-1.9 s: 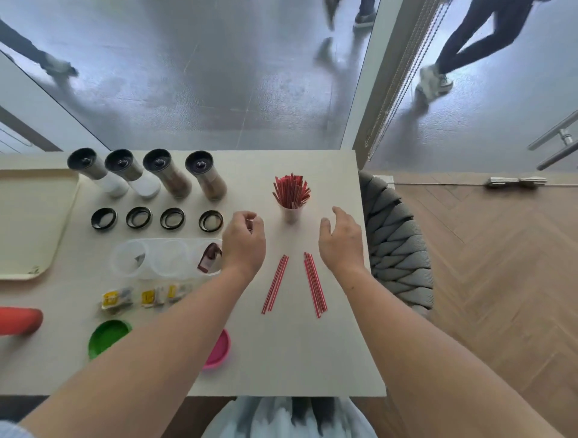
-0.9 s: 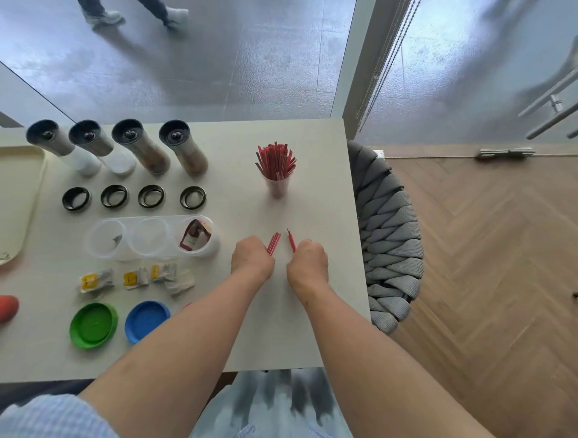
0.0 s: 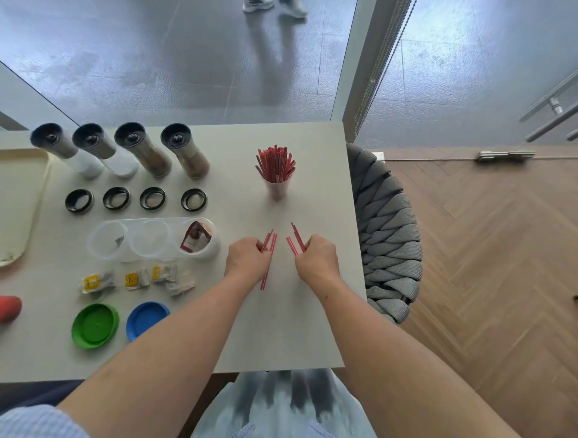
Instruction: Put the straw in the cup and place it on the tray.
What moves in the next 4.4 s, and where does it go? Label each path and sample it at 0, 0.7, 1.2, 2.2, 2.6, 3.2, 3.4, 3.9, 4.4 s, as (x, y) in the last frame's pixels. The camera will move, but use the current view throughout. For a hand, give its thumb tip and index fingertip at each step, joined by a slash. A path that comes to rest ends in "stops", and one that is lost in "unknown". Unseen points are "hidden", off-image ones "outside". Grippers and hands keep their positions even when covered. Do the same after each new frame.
bunch of red straws: (268, 253) (271, 246) (271, 247) (264, 231) (255, 221) (250, 210) (247, 194) (240, 130) (249, 123)
bunch of red straws: (298, 244) (291, 241) (289, 243) (313, 238) (297, 213) (292, 196) (294, 171) (293, 128) (289, 123)
left hand: (262, 249)/(265, 250) (265, 259)/(266, 257) (270, 260)/(265, 263) (262, 228)/(274, 243) (255, 218)/(266, 230) (258, 192)/(268, 206) (261, 173)/(266, 187) (248, 129)/(249, 145) (258, 132)/(256, 143)
right hand: (306, 255)/(306, 251) (306, 259)/(299, 258) (295, 260)/(298, 259) (308, 217)/(307, 234) (308, 216)/(296, 226) (298, 182)/(287, 192) (301, 161)/(289, 168) (301, 130)/(295, 140) (290, 141)/(288, 146)

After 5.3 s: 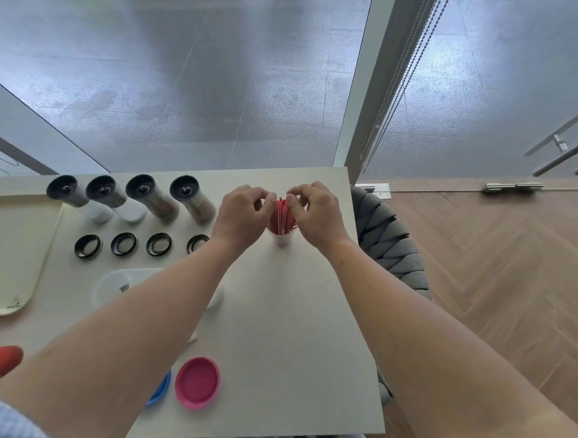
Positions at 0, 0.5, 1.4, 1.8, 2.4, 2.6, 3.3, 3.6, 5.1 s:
clear cup of red straws: (282, 225) (282, 225) (282, 225) (280, 224) (227, 220) (172, 232) outside outside outside
left hand: (271, 194)/(272, 204) (273, 203)/(275, 199) (276, 245)/(274, 206) (277, 243)/(275, 215) (223, 252)/(219, 214) (169, 269)/(161, 228) outside outside outside
right hand: (292, 197)/(290, 194) (288, 204)/(286, 199) (290, 247)/(296, 205) (288, 238)/(289, 213) (238, 243)/(236, 210) (182, 262)/(181, 225) outside outside outside

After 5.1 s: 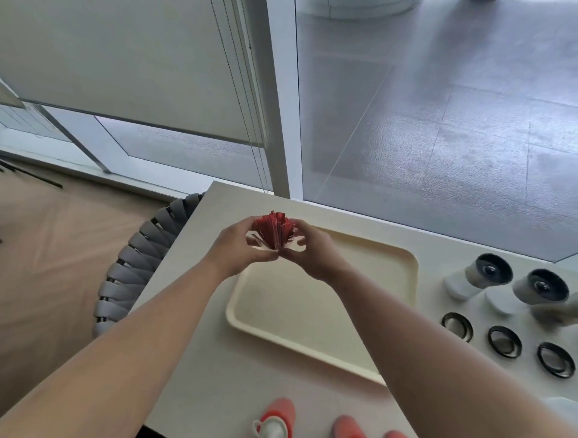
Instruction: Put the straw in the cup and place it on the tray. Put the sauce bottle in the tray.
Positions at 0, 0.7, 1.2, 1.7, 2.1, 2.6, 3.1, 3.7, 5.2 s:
red sauce squeeze bottle: (276, 421) (276, 421) (276, 421) (276, 421) (276, 421) (276, 421) (282, 416) (290, 389) (310, 234)
red sauce squeeze bottle: (348, 428) (348, 428) (348, 428) (348, 428) (348, 428) (348, 428) outside (361, 405) (343, 241)
left hand: (279, 257)/(272, 223) (280, 242)/(275, 216) (268, 253)/(252, 216) (239, 310)/(228, 275) (258, 437)/(247, 396) outside/(257, 390) outside/(281, 408) (303, 431)/(291, 378) (319, 242)/(303, 219)
right hand: (279, 251)/(284, 221) (281, 238)/(287, 215) (293, 246)/(306, 217) (323, 289)/(330, 260) (359, 424)/(358, 371) outside/(367, 434) outside outside/(401, 433) (339, 244)/(344, 230)

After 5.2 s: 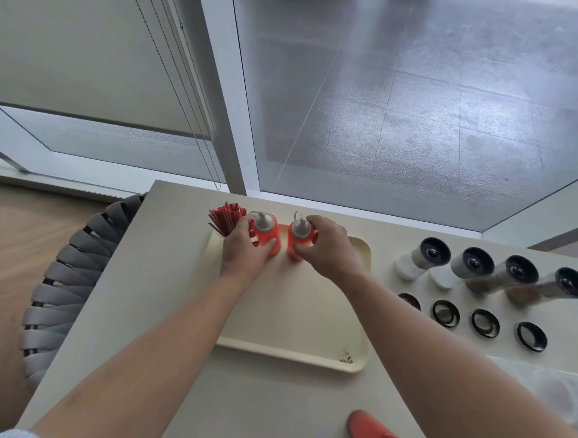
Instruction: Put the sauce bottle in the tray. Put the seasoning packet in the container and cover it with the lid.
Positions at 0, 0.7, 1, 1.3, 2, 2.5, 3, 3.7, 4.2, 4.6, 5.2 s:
red sauce squeeze bottle: (368, 426) (368, 426) (368, 426) (368, 426) (368, 426) (363, 391) (346, 269) (342, 247) stops
left hand: (275, 242)/(258, 219) (277, 243)/(257, 211) (272, 255)/(243, 220) (282, 307)/(247, 270) outside/(354, 422) outside/(376, 403) (353, 292)/(346, 266) (346, 266)/(339, 240) (347, 307)/(323, 266) (419, 407)/(390, 353) outside
right hand: (295, 243)/(300, 229) (304, 248)/(318, 214) (322, 261)/(336, 225) (362, 304)/(369, 267) outside/(392, 419) (386, 428)/(377, 386) (357, 287)/(355, 259) (352, 260)/(347, 233) (376, 295)/(385, 263) (456, 394)/(456, 353) outside

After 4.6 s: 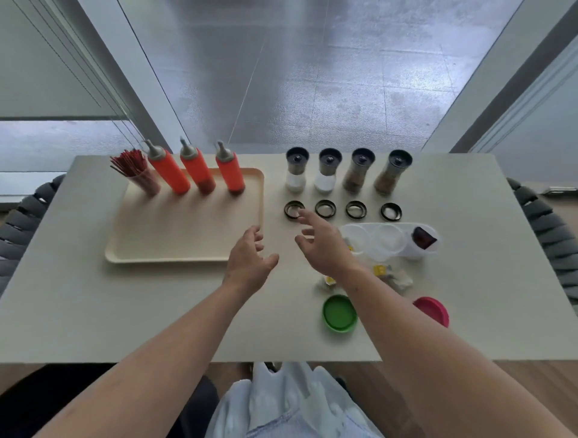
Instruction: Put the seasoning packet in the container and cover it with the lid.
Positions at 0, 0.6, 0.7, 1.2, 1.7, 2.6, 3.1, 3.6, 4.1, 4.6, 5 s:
seasoning packet with yellow label: (329, 281) (329, 281) (334, 277) (329, 276) (338, 264) (352, 246) stops
seasoning packet with yellow label: (362, 277) (362, 277) (362, 277) (359, 283) (365, 272) (360, 245) stops
seasoning packet with yellow label: (383, 271) (383, 271) (383, 271) (383, 271) (383, 271) (383, 271) (383, 271) (391, 274) (398, 264) (382, 239) (381, 244)
whitish seasoning packet: (400, 280) (400, 280) (400, 280) (400, 280) (400, 280) (400, 280) (400, 280) (398, 287) (402, 270) (393, 240) (390, 244)
left hand: (278, 255)/(258, 227) (351, 289)/(346, 274) (348, 281)/(341, 268) (334, 279)/(330, 275) (348, 271)/(345, 270) (357, 231)/(350, 225) (399, 272)/(392, 265) (394, 276)/(387, 274) (402, 266)/(399, 268) (390, 234)/(391, 235) (390, 241)/(386, 236)
right hand: (298, 237)/(299, 212) (391, 288)/(387, 273) (387, 290)/(381, 274) (375, 286)/(366, 283) (375, 276)/(375, 273) (385, 237)/(379, 233) (428, 280)/(427, 273) (413, 288)/(407, 280) (418, 270)/(415, 269) (408, 240)/(404, 233) (413, 246)/(407, 236)

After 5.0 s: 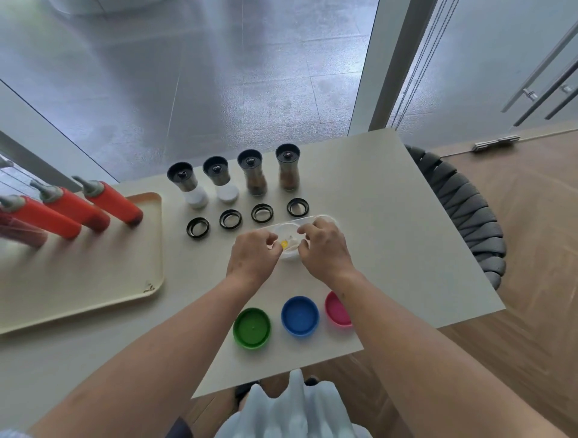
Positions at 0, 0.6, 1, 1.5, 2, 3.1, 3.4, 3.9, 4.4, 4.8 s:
green round lid: (252, 328) (252, 328) (257, 330) (260, 324) (254, 284) (252, 240) stops
blue round lid: (300, 315) (300, 315) (295, 317) (295, 311) (287, 276) (289, 232) stops
left hand: (278, 242)/(277, 238) (272, 314)/(261, 292) (274, 347)/(260, 304) (271, 339)/(263, 299) (268, 301)/(259, 259) (266, 262)/(250, 250) (264, 259)/(253, 223) stops
right hand: (305, 242)/(300, 232) (291, 300)/(294, 283) (285, 339)/(287, 302) (297, 334)/(285, 294) (286, 303)/(277, 256) (281, 250)/(294, 228) (277, 248)/(290, 220) (269, 243)/(293, 216) (271, 238)/(298, 218) (271, 244)/(289, 218)

